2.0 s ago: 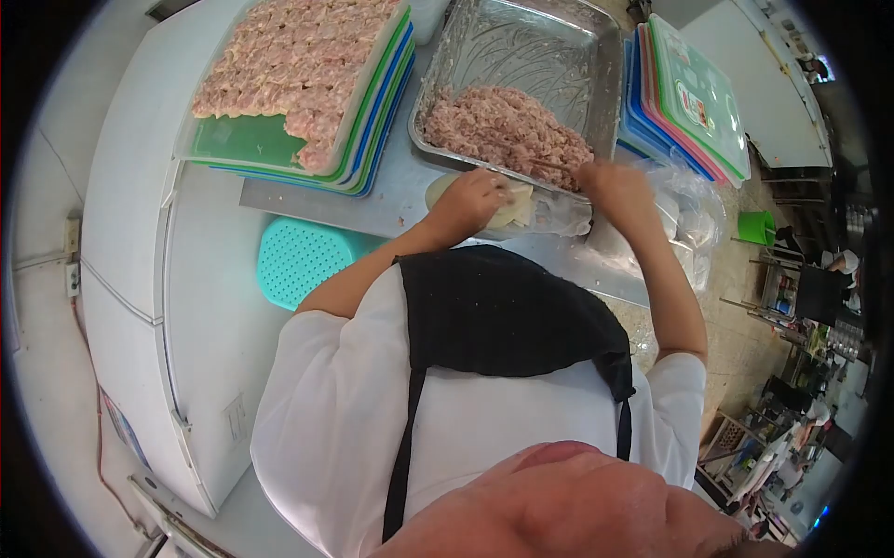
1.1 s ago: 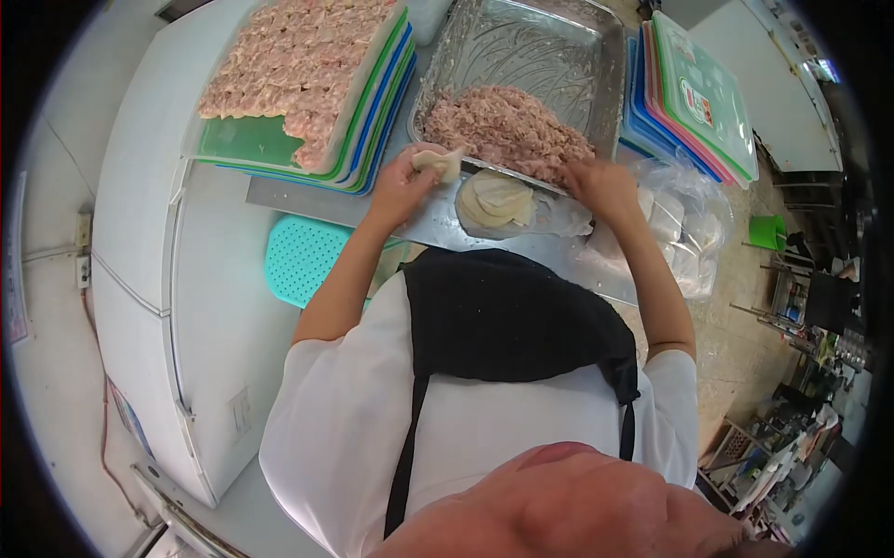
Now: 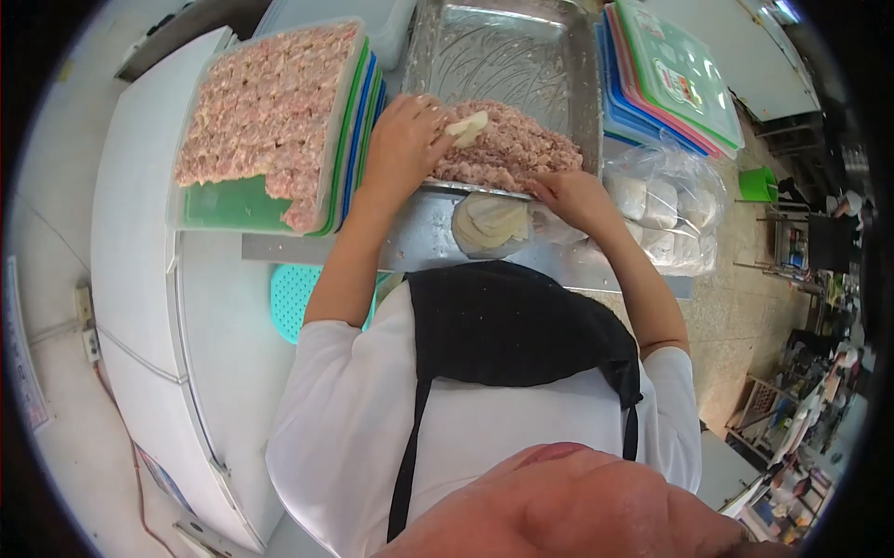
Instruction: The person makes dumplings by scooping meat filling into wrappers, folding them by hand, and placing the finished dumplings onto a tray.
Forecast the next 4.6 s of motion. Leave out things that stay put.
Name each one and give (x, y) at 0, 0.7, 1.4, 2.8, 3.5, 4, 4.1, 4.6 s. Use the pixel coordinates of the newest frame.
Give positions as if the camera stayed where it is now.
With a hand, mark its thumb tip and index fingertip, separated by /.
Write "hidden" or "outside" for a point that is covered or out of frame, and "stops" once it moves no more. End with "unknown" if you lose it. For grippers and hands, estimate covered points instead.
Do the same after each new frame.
flat wooden filling spatula: hidden hidden hidden (567, 162) (555, 157) (527, 132) (519, 123) (526, 140)
round dumpling wrapper: (468, 128) (490, 164) (503, 155) (510, 180) (489, 158) (502, 137) (499, 126) (463, 122)
left hand: (446, 132)/(449, 114) (482, 145)/(488, 149) (497, 152)/(517, 143) (502, 174)/(521, 164) (477, 132)/(485, 121) (472, 102)/(499, 97) (449, 96)/(493, 91) (419, 85)/(470, 86)
right hand: (537, 186)/(545, 189) (570, 165)/(558, 167) (571, 165)/(560, 166) (569, 164)/(558, 160) (563, 164)/(557, 154) (543, 147)/(534, 146) (536, 153)/(538, 137) (569, 163)/(567, 147)

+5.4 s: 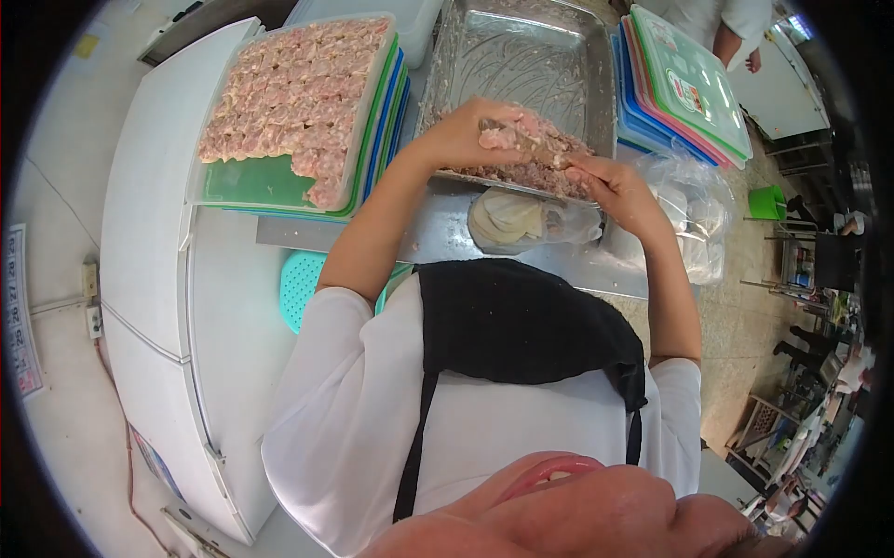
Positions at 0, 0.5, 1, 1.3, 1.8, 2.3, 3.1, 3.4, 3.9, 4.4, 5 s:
flat wooden filling spatula: (550, 155) (565, 153) (544, 140) (546, 139) (562, 163) (560, 158) (562, 157) (561, 157) hidden hidden (576, 191)
round dumpling wrapper: (497, 137) (493, 127) (508, 118) (496, 120) (268, 169) (269, 166) (265, 148) (276, 142) stops
left hand: (518, 158)/(533, 127) (512, 149)/(507, 113) (527, 148)/(522, 108) (525, 152)/(521, 110) (271, 190)/(248, 152) (281, 189)/(273, 136) (252, 171)/(252, 128) (254, 161)/(244, 119) (477, 223)/(494, 207) (514, 227)/(522, 208) (506, 223)/(513, 204)
right hand: (577, 175)/(568, 159) (598, 175)/(597, 163) (596, 174)/(599, 154) (597, 177)/(594, 152) (565, 154)/(566, 141) (562, 155)/(567, 143) (562, 157)/(565, 145) (561, 157)/(565, 146) (562, 158)/(569, 159) (570, 165)/(576, 168) (585, 208)/(587, 206)

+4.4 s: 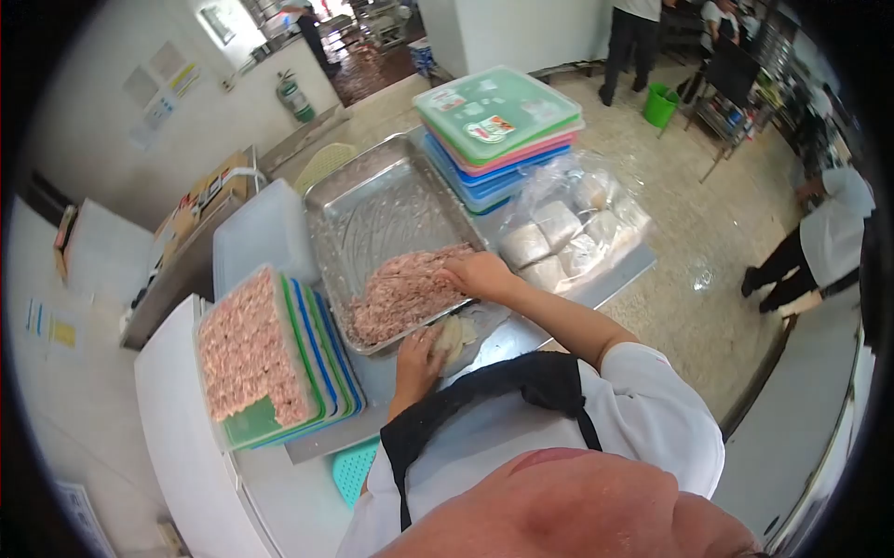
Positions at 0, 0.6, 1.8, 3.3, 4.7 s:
flat wooden filling spatula: hidden (450, 296) (420, 318) (424, 313) (439, 308)
round dumpling wrapper: (451, 335) (445, 332) (431, 339) (432, 330) (446, 323)
right hand: (444, 276)/(453, 272) (463, 302)/(471, 296) (444, 339)/(439, 335) (447, 337)/(446, 329) (459, 323)/(444, 307)

